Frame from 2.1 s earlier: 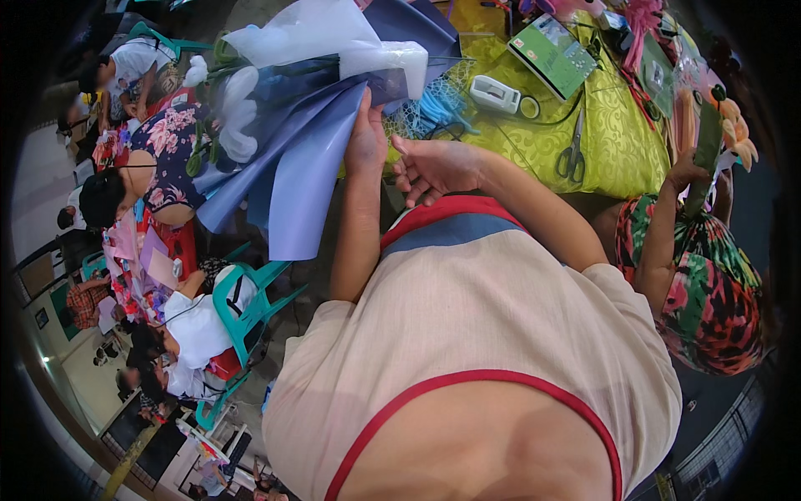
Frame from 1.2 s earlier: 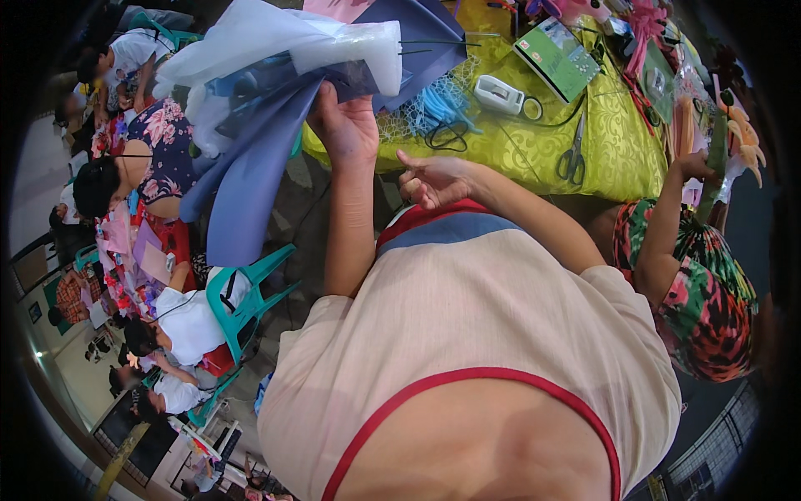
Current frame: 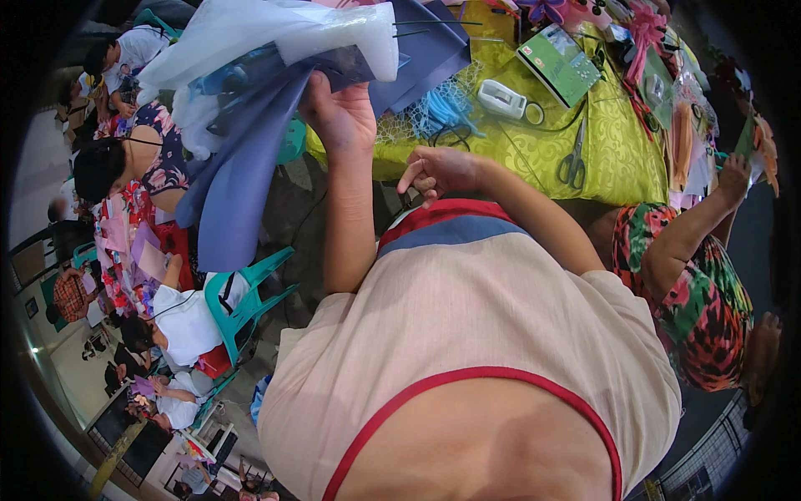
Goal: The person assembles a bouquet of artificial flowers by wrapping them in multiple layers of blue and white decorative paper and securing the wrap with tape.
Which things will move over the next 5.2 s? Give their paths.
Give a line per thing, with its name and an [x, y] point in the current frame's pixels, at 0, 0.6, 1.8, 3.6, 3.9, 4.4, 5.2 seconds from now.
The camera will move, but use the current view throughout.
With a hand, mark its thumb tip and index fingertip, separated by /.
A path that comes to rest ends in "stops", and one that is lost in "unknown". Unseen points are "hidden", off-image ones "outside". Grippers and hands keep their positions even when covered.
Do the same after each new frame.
bouquet of blue and white artificial flowers wrapped in blue and white paper: [260, 85] [255, 94] [302, 81] [265, 135] [260, 137] [258, 151] [288, 130]
left hand: [302, 74]/[307, 42] [313, 59]/[294, 55] [359, 72]/[340, 73] [286, 128]/[310, 107] [285, 133]/[306, 114] [281, 158]/[304, 139] [318, 154]/[337, 151]
right hand: [411, 164]/[410, 185] [405, 192]/[424, 178] [417, 131]/[399, 124] [419, 137]/[388, 94] [412, 118]/[386, 120] [394, 145]/[381, 165] [400, 161]/[410, 160]

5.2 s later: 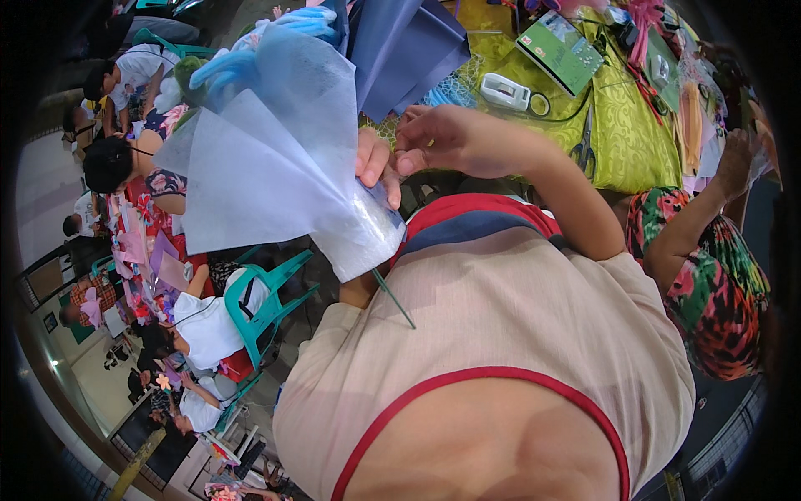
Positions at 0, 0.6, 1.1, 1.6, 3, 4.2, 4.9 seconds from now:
bouquet of blue and white artificial flowers wrapped in blue and white paper: [288, 144] [305, 140] [333, 107] [354, 102] [440, 47] [466, 45] [468, 43]
left hand: [320, 164]/[337, 161] [329, 155]/[369, 138] [369, 151]/[370, 110] [395, 132]/[375, 94] [356, 103]/[361, 89] [348, 76]/[391, 57] [408, 134]/[371, 80]
right hand: [401, 165]/[412, 163] [407, 161]/[412, 152] [421, 141]/[413, 136] [470, 106]/[421, 123] [515, 124]/[497, 75] [531, 132]/[516, 86] [530, 129]/[517, 78]

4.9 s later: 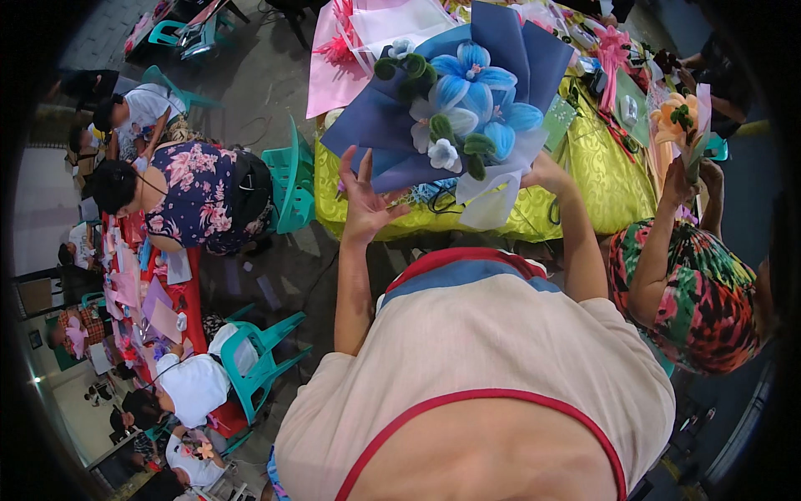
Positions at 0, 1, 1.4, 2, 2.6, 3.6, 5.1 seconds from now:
bouquet of blue and white artificial flowers wrapped in blue and white paper: [453, 110] [464, 112] [460, 103] [452, 116] [429, 136] stops
left hand: [402, 200]/[368, 149] [381, 158]/[372, 165] [355, 151]/[347, 139] [352, 154]/[355, 148] [373, 162]/[390, 148] [377, 170]/[392, 155] [375, 186]/[392, 167]
right hand: [511, 188]/[498, 141] [512, 183]/[500, 135] [508, 180]/[496, 132] [512, 189]/[497, 144] [483, 216]/[469, 168] [483, 213]/[470, 171] [490, 215]/[477, 170]

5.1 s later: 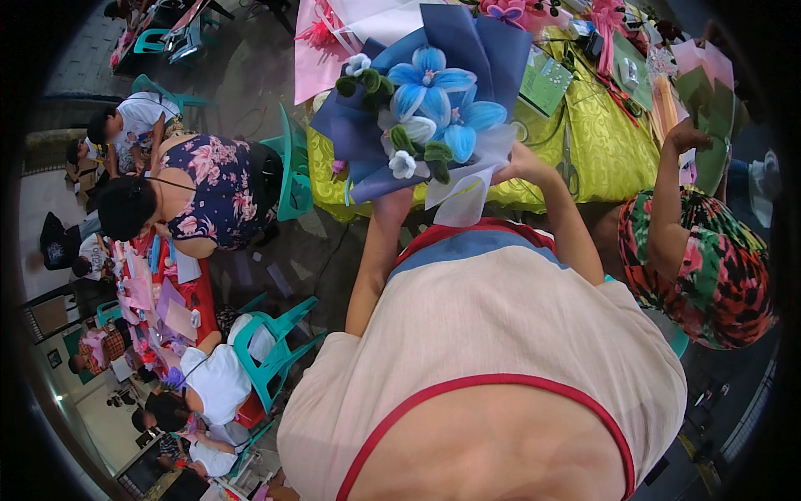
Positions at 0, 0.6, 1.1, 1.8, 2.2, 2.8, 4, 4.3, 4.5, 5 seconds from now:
bouquet of blue and white artificial flowers wrapped in blue and white paper: [423, 110] [441, 97] [445, 95] [448, 91] [442, 95] [433, 101] [417, 100] [420, 95] [418, 97] [411, 116]
left hand: [370, 162]/[387, 142] [374, 170]/[368, 166] [380, 153]/[379, 158] [381, 156]/[367, 132] [392, 158]/[374, 147] [400, 140]/[405, 120] [421, 156]/[429, 134] [453, 155]/[441, 125] [457, 157]/[443, 129] [429, 174]/[425, 152]
right hand: [491, 183]/[475, 138] [504, 175]/[488, 125] [509, 166]/[491, 119] [510, 165]/[494, 119] [510, 168]/[494, 128] [491, 174]/[479, 133] [496, 154]/[460, 138] [493, 148]/[457, 138] [494, 150]/[458, 142] [496, 169]/[455, 153]

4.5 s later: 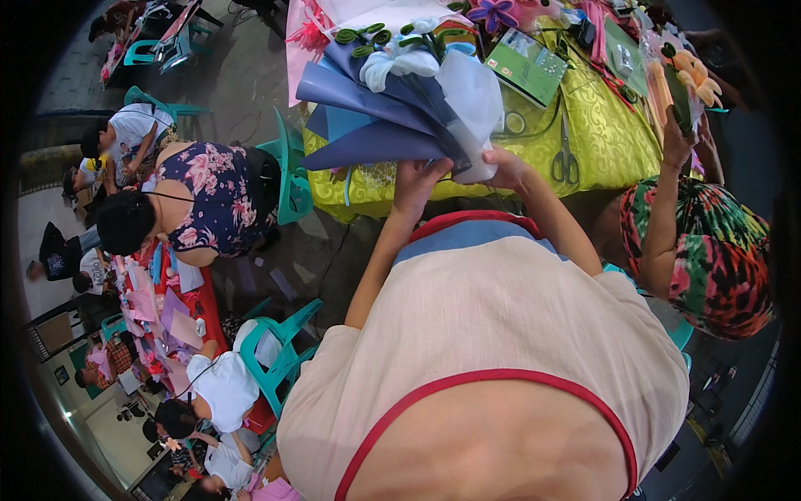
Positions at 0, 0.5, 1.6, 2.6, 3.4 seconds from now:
bouquet of blue and white artificial flowers wrapped in blue and white paper: [407, 103] [401, 122] [419, 97] [422, 101] [424, 109]
left hand: [450, 163]/[435, 134] [422, 179]/[417, 157] [343, 156]/[345, 162] [380, 178]/[343, 150] [414, 135]/[413, 122]
right hand: [487, 155]/[451, 145] [490, 176]/[448, 157] [502, 170]/[478, 128] [501, 172]/[481, 128] [474, 185]/[457, 145]

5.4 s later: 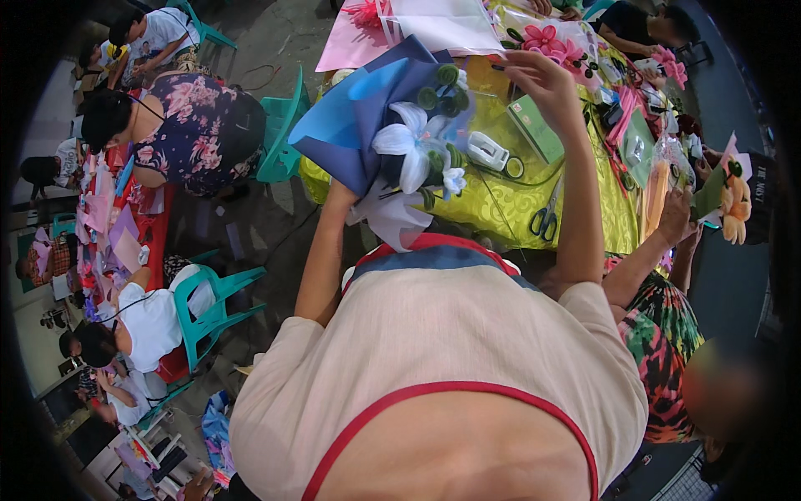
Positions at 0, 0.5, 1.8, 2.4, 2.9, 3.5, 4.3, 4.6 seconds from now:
bouquet of blue and white artificial flowers wrapped in blue and white paper: [386, 132] [413, 102] [418, 98] [423, 100] [427, 102] [429, 100] [432, 111] [432, 112]
left hand: [376, 149]/[377, 134] [397, 86]/[364, 82] [356, 137]/[360, 99] [351, 148]/[357, 103] [351, 150]/[360, 106] [350, 151]/[360, 108] [360, 158]/[376, 120] [361, 154]/[377, 124]
right hand: [511, 74]/[507, 58] [511, 155]/[507, 148] [492, 94]/[499, 103] [474, 68]/[477, 74] [481, 86]/[480, 91] [492, 88]/[483, 87] [476, 59]/[490, 51] [469, 61]/[477, 67]

